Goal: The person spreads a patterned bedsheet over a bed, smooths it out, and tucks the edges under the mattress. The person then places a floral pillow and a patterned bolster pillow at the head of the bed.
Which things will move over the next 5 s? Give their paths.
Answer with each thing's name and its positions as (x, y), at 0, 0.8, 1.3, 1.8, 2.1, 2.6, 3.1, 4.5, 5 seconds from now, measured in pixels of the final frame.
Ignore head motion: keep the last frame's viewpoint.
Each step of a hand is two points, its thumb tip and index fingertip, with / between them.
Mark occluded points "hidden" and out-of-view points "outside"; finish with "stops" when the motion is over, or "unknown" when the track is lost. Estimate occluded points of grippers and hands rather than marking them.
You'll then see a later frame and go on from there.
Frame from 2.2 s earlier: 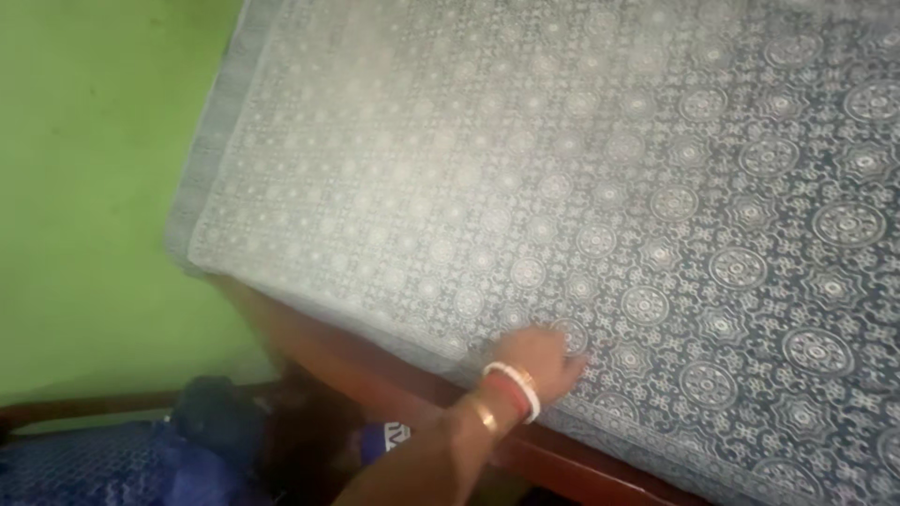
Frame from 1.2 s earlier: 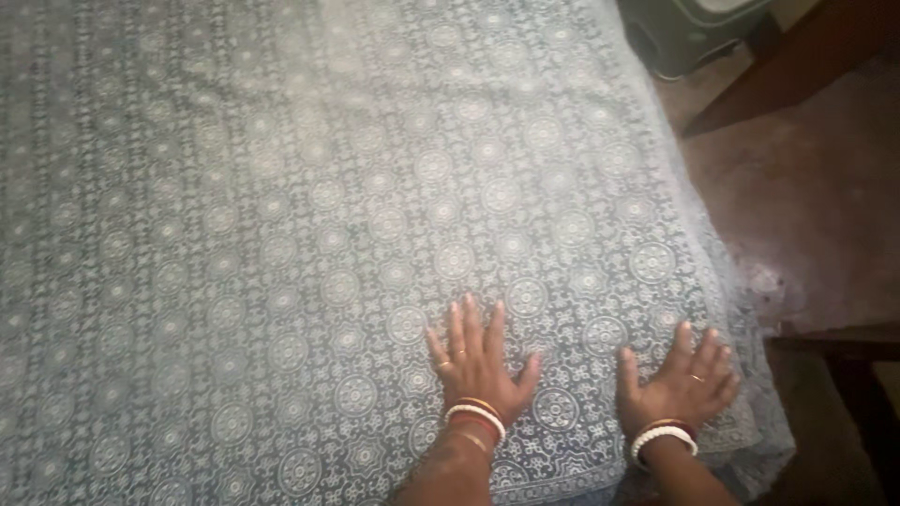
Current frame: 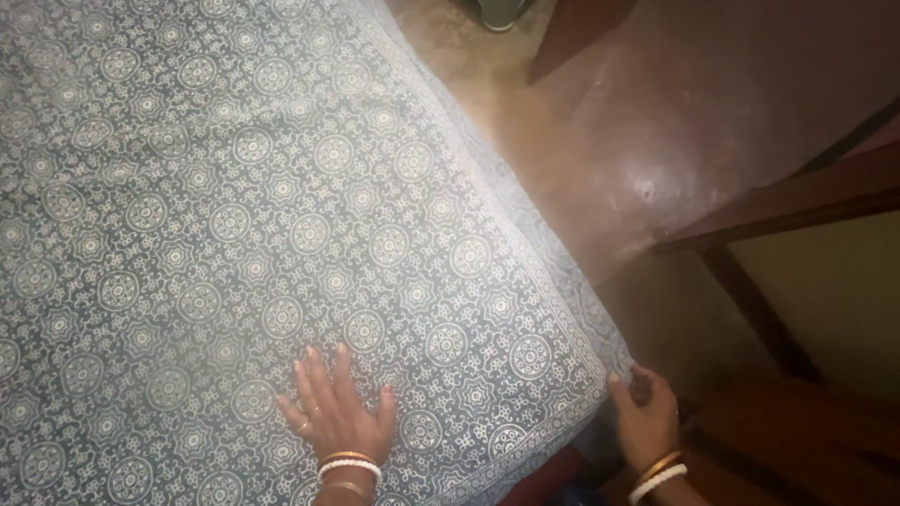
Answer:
blue-grey patterned bedsheet: (253, 225) (236, 219) (115, 244) (53, 217) (81, 216) (106, 137) (207, 152) (136, 236) (154, 234)
left hand: (384, 388)/(337, 349) (384, 389)/(336, 349) (379, 393)/(329, 356) (496, 388)/(477, 337) (578, 378)/(572, 327) (602, 379)/(583, 317) (599, 345)/(584, 319) (607, 349)/(584, 330) (613, 354)/(591, 330)
right hand: (615, 381)/(633, 372) (635, 340)/(624, 360) (626, 329)/(627, 354) unknown

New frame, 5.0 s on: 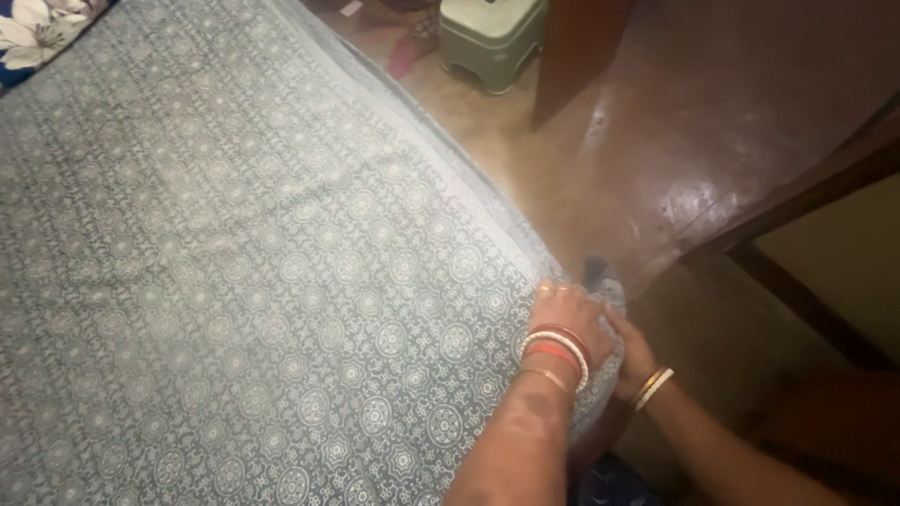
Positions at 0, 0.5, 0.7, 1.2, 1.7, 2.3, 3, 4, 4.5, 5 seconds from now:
blue-grey patterned bedsheet: (225, 267) (261, 234) (269, 221) (288, 204) (291, 199) (299, 206) (282, 222) (240, 335) (234, 390) (198, 399)
left hand: (606, 329)/(588, 312) (623, 336)/(610, 304) (624, 336)/(612, 308) (640, 360)/(620, 312) (635, 360)/(614, 306) (641, 370)/(619, 306) (632, 372)/(603, 325) outside outside outside
right hand: (610, 311)/(577, 316) (603, 332)/(574, 329) (606, 346)/(578, 331) (589, 345)/(571, 332) (584, 350)/(587, 335) (577, 391)/(571, 364) (582, 399)/(571, 393) (594, 454)/(570, 434) (583, 479)/(579, 454) (584, 500)/(570, 473)

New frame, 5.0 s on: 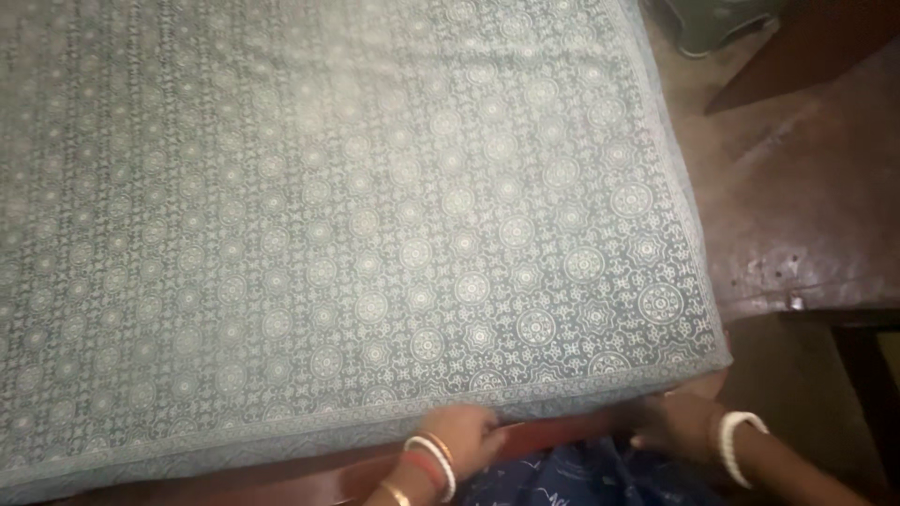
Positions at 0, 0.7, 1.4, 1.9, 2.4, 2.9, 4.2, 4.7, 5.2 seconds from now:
blue-grey patterned bedsheet: (337, 197) (340, 159) (337, 87) (360, 62) outside outside outside outside outside
left hand: (502, 434)/(487, 426) (498, 358)/(446, 302) (478, 352)/(448, 312) (507, 304)/(454, 276) (612, 102)/(568, 65) (594, 111)/(560, 68) stops
right hand: (637, 443)/(625, 418) (598, 311)/(610, 245) (602, 314)/(615, 250) (610, 309)/(627, 256) (709, 144)/(703, 144) (657, 83)/(642, 97) (647, 19)/(630, 29) (620, 33)/(650, 13) (639, 35)/(631, 35)

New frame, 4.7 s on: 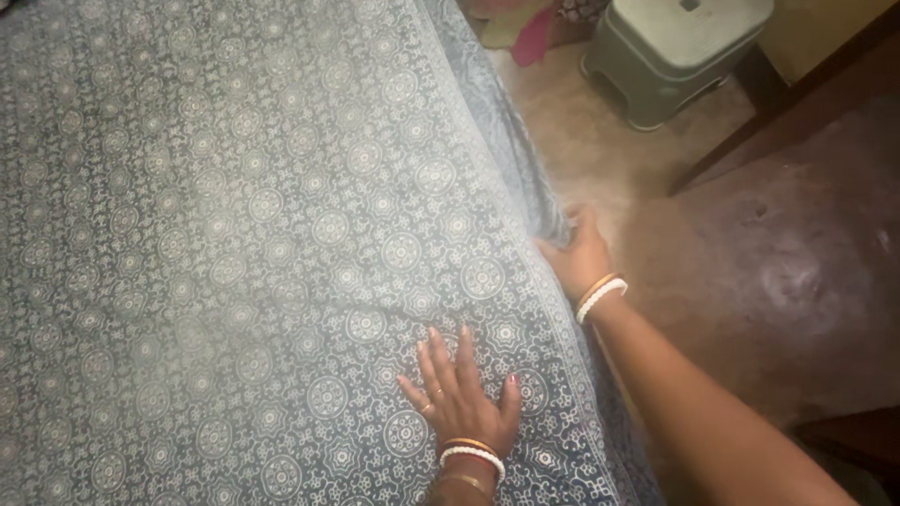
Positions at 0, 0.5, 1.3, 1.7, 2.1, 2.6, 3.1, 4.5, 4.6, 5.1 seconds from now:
blue-grey patterned bedsheet: (267, 239) (259, 261) (196, 294) (201, 244) (228, 216) (239, 206) (266, 187) (289, 187) (298, 189) (319, 196)
left hand: (511, 378)/(460, 330) (509, 377)/(460, 330) (504, 358)/(507, 312) (552, 300)/(545, 283) (555, 293)/(534, 287) (555, 320)/(542, 298) (588, 339)/(557, 295) (573, 327)/(552, 299) (574, 325)/(555, 299) (595, 379)/(590, 344)
right hand: (536, 242)/(570, 212) (558, 255)/(549, 251) (526, 310)/(562, 308) (545, 310)/(551, 302) (589, 315)/(573, 307) (568, 302)/(567, 305) (582, 294)/(595, 300) (615, 392)/(596, 371) (624, 440)/(608, 403) outside/(634, 470)

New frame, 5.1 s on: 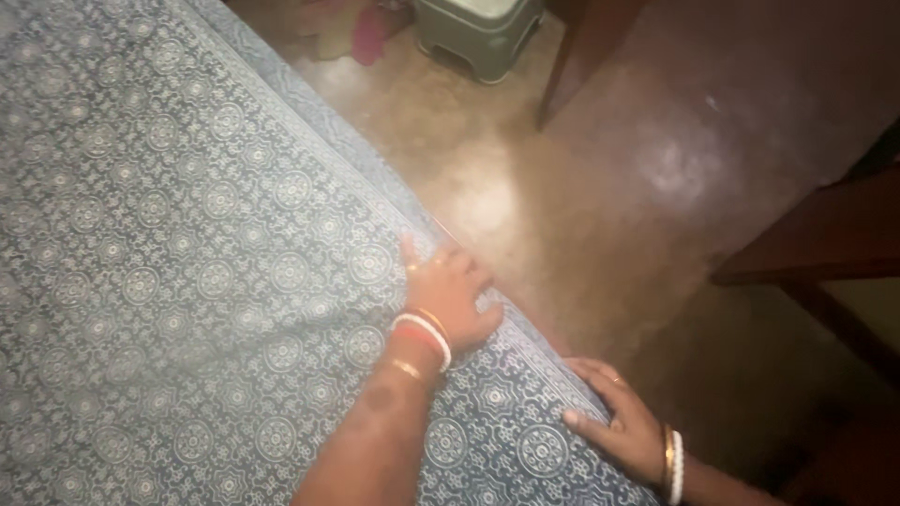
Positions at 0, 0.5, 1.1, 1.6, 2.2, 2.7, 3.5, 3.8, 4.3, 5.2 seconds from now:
blue-grey patterned bedsheet: (183, 253) (194, 296) (161, 358) (164, 325) (21, 492) outside stops
left hand: (496, 305)/(485, 279) (549, 348)/(516, 283) (495, 390)/(433, 346) (466, 383)/(407, 351) (472, 437)/(397, 392) outside outside outside outside outside
right hand: (571, 418)/(565, 368) (612, 477)/(629, 412) (532, 459)/(535, 366) (526, 443)/(528, 358) (536, 439)/(537, 356) (538, 445)/(536, 349) (573, 493)/(560, 374) (598, 412)/(585, 304) (760, 264)/(722, 153) (661, 75)/outside

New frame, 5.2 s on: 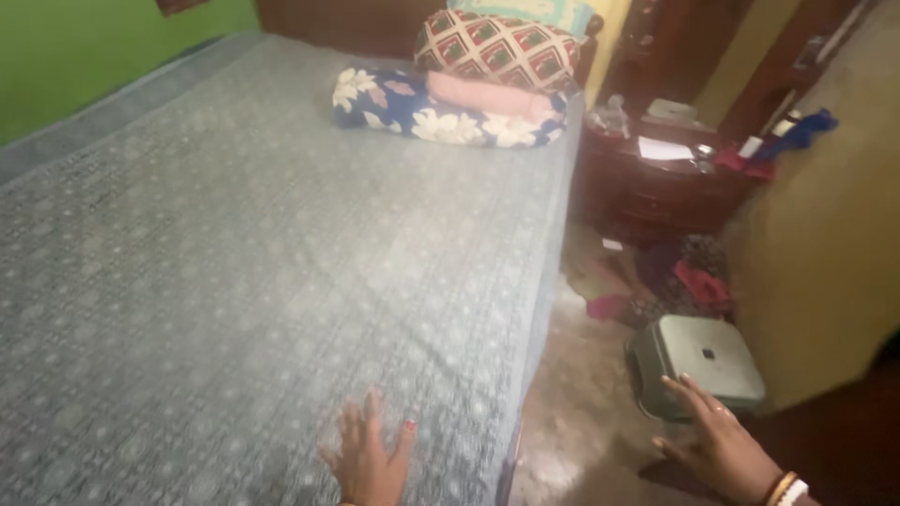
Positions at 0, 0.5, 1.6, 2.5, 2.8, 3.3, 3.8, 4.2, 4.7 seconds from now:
blue-grey patterned bedsheet: (281, 253) (281, 253) (281, 253) (327, 279) (323, 280) (345, 293) (352, 310) (354, 305) (359, 305)
left hand: (410, 424)/(369, 392) (503, 287)/(467, 256) (491, 332)/(446, 341) (468, 260)/(414, 275) (468, 262)/(413, 279) (466, 259)/(416, 267) (471, 263)/(420, 265) (479, 266)/(453, 272) (521, 275)/(518, 277)
right hand: (665, 447)/(670, 379) (680, 350)/(694, 313) (591, 222)/(578, 202) (510, 236)/(485, 205) (509, 237)/(484, 206) (507, 237)/(485, 208) (501, 228)/(482, 216) (502, 216)/(499, 218) (544, 223)/(532, 219)

